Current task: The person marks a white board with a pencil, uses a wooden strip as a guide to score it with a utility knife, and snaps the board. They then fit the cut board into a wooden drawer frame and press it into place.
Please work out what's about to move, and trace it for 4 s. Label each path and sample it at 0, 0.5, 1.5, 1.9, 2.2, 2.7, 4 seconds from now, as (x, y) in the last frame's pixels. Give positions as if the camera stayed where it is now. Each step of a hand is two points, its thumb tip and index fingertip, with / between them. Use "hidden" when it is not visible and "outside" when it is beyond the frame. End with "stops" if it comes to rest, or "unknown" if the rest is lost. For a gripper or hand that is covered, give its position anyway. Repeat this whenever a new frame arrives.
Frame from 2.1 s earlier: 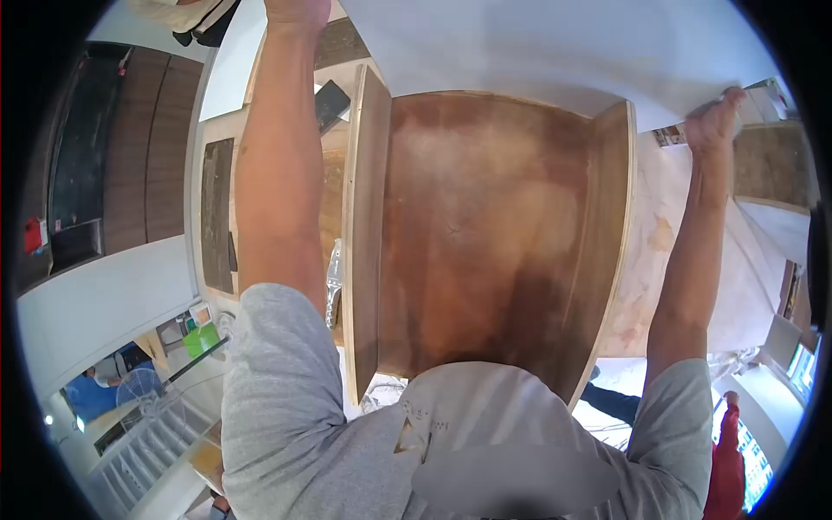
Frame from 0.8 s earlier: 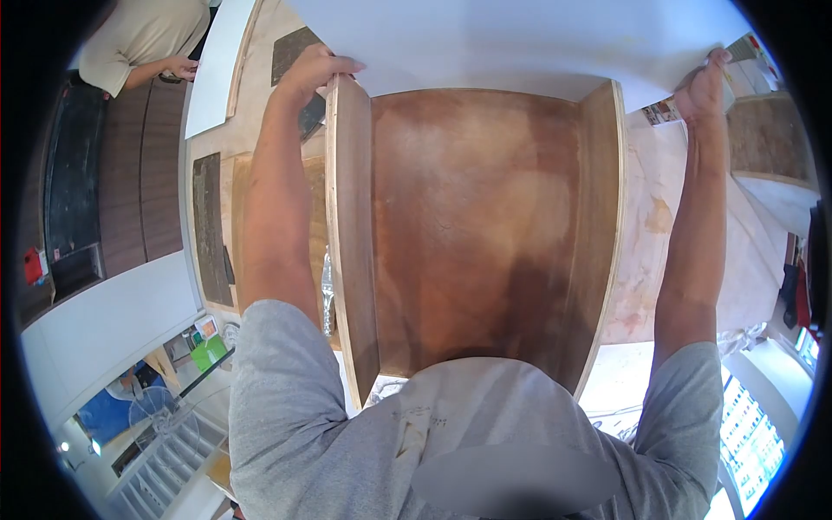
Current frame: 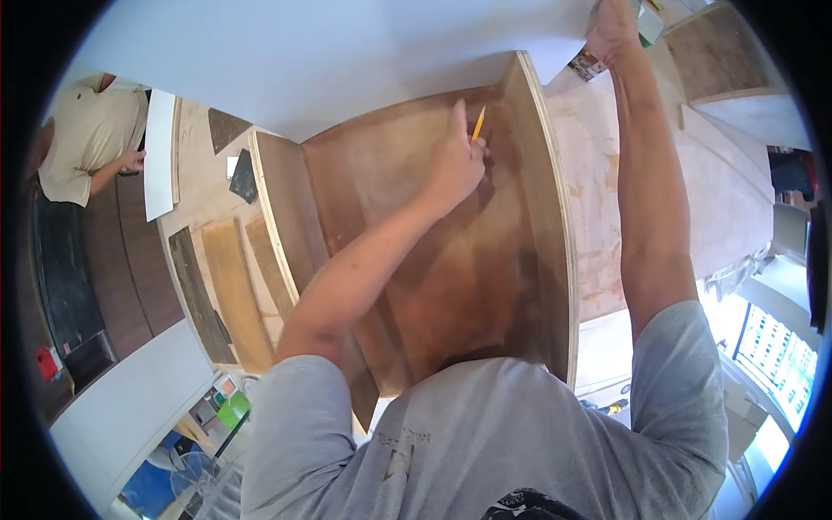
white board: (338, 45) (340, 45) (340, 45) (336, 43) (389, 27) (779, 121) (714, 350)
yellow pencil: (478, 126) (499, 96) (499, 93) (493, 97) (449, 145) (444, 230) hidden
left hand: (479, 144)/(466, 114) (498, 102)/(504, 106) (498, 97)/(506, 104) (491, 100)/(496, 108) (449, 150)/(455, 157) (447, 243)/(449, 213) (726, 293)/(723, 278)

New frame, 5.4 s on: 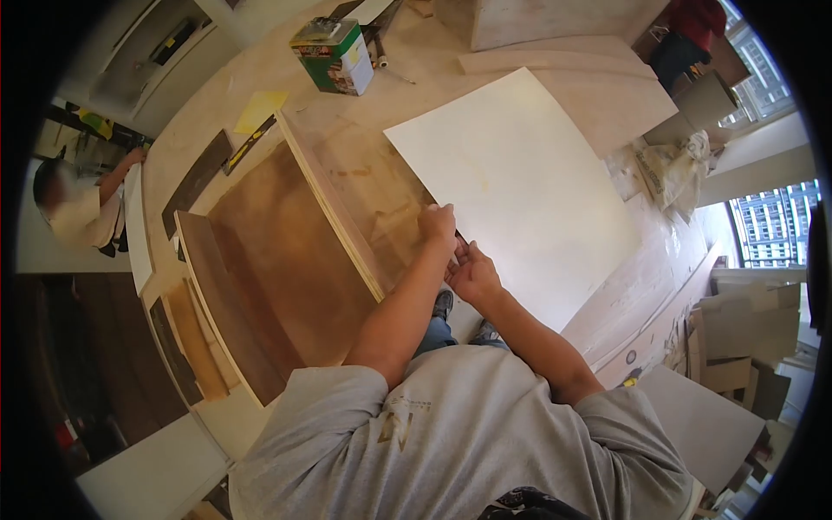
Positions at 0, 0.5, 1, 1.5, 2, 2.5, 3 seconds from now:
white board: (520, 201) (509, 191) (472, 190) (468, 194) (457, 170) (458, 168) (468, 166)
yellow pencil: hidden hidden (354, 184) (349, 207) (342, 199) (347, 204) (358, 192)
long wooden strip: (566, 61) (566, 61) (566, 61) (566, 61) (561, 72) (571, 70) (568, 86)
left hand: (450, 204)/(448, 214) (423, 187)/(419, 194) (375, 181)/(372, 190) (373, 205)/(368, 206) (368, 194)/(356, 198) (366, 201)/(360, 206) (378, 186)/(368, 193)
right hand: (474, 243)/(453, 240) (573, 275)/(529, 279) (589, 246)/(586, 251) (598, 236)/(605, 232) (532, 82)/(517, 59) (553, 70)/(535, 47) (569, 75)/(549, 49)

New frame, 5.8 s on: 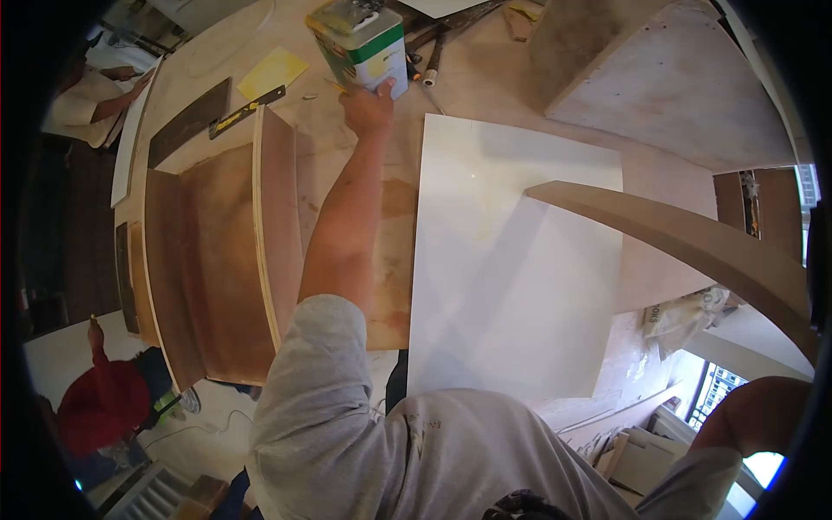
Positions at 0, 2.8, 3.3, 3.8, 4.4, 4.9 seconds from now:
white board: (514, 253) hidden hidden (493, 235) stops
yellow pencil: hidden hidden hidden (362, 392) (329, 434) (340, 404)
long wooden strip: hidden hidden hidden (592, 356) (395, 336) (414, 307)

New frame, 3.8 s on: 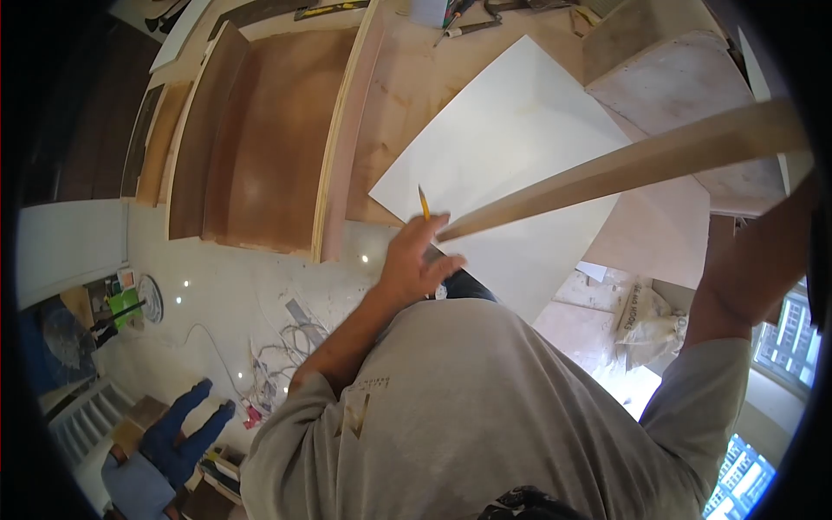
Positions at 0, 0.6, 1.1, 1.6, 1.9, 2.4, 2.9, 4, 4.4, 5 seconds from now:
yellow pencil: (424, 204) (325, 312) (347, 279) (356, 263) (359, 260) (360, 262) (430, 177) (547, 53) stops
long wooden strip: (637, 165) (443, 195) (457, 186) (463, 175) (464, 174) (466, 174) (479, 164) (507, 134) stops
left hand: (461, 252)/(447, 225) (350, 323)/(334, 334) (370, 290)/(353, 302) (378, 273)/(362, 286) (381, 270)/(365, 283) (382, 272)/(367, 282) (440, 200)/(449, 178) (550, 52)/(548, 54) stops

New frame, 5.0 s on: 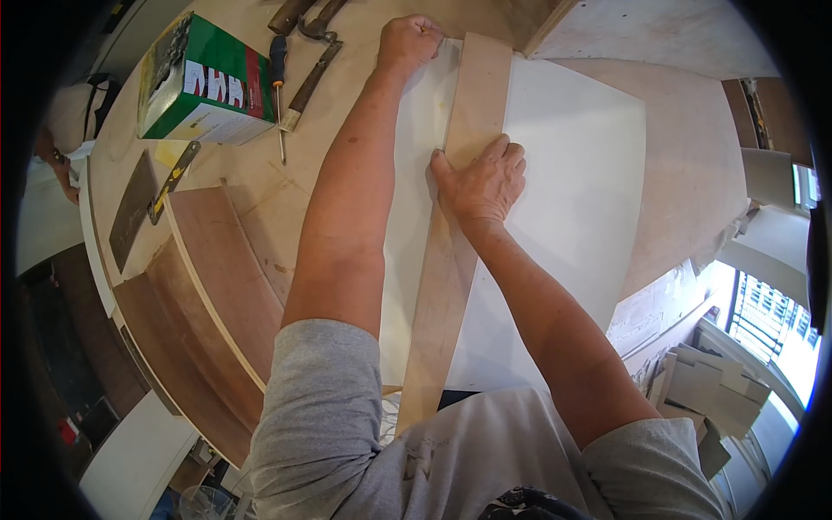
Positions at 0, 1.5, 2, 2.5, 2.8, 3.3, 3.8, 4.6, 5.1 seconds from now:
yellow pencil: (439, 36) (390, 423) (389, 421) (390, 420) (389, 420) (392, 421) (391, 421) (384, 420) (383, 419)
long wooden strip: (451, 237) (431, 307) (429, 315) (431, 314) (429, 312) (435, 313) (432, 337) (425, 340) (425, 340)
left hand: (439, 33)/(438, 34) (412, 423)/(400, 420) (410, 421)/(401, 420) (410, 422)/(401, 420) (408, 422)/(401, 419) (415, 422)/(404, 418) (410, 424)/(404, 422) (404, 421)/(396, 419) (403, 420)/(396, 417)
right hand: (445, 158)/(494, 149) (426, 165)/(480, 150) (425, 165)/(480, 145) (428, 161)/(482, 144) (427, 161)/(480, 143) (432, 152)/(490, 133) (425, 163)/(484, 143) stops

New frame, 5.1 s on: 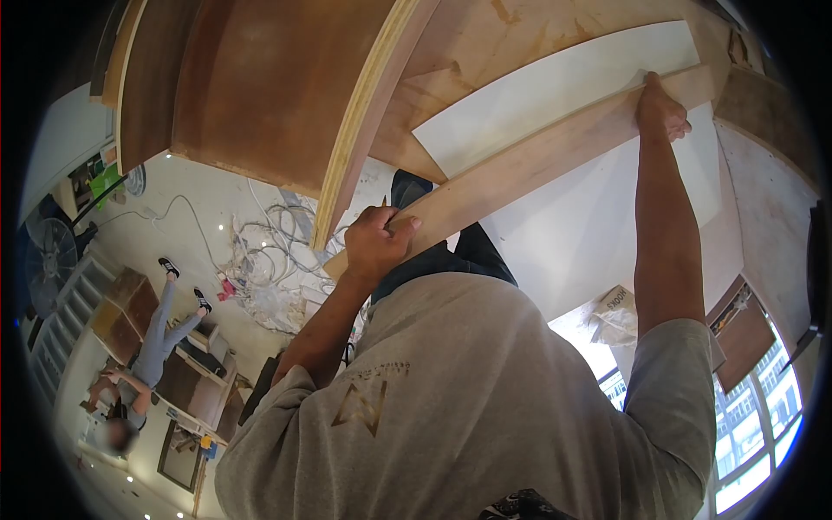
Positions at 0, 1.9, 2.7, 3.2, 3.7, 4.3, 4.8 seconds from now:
yellow pencil: (385, 205) (185, 359) hidden hidden hidden hidden hidden
long wooden strip: (529, 162) (517, 156) (546, 149) (536, 153) (522, 162) (511, 158) (509, 154)
left hand: (414, 222)/(398, 215) (202, 376)/(183, 331) unknown
right hand: (648, 76)/(673, 115) (641, 96)/(667, 114) (629, 114)/(658, 132) (627, 113)/(658, 130) (625, 107)/(655, 126) (624, 108)/(656, 127) (628, 126)/(644, 143)

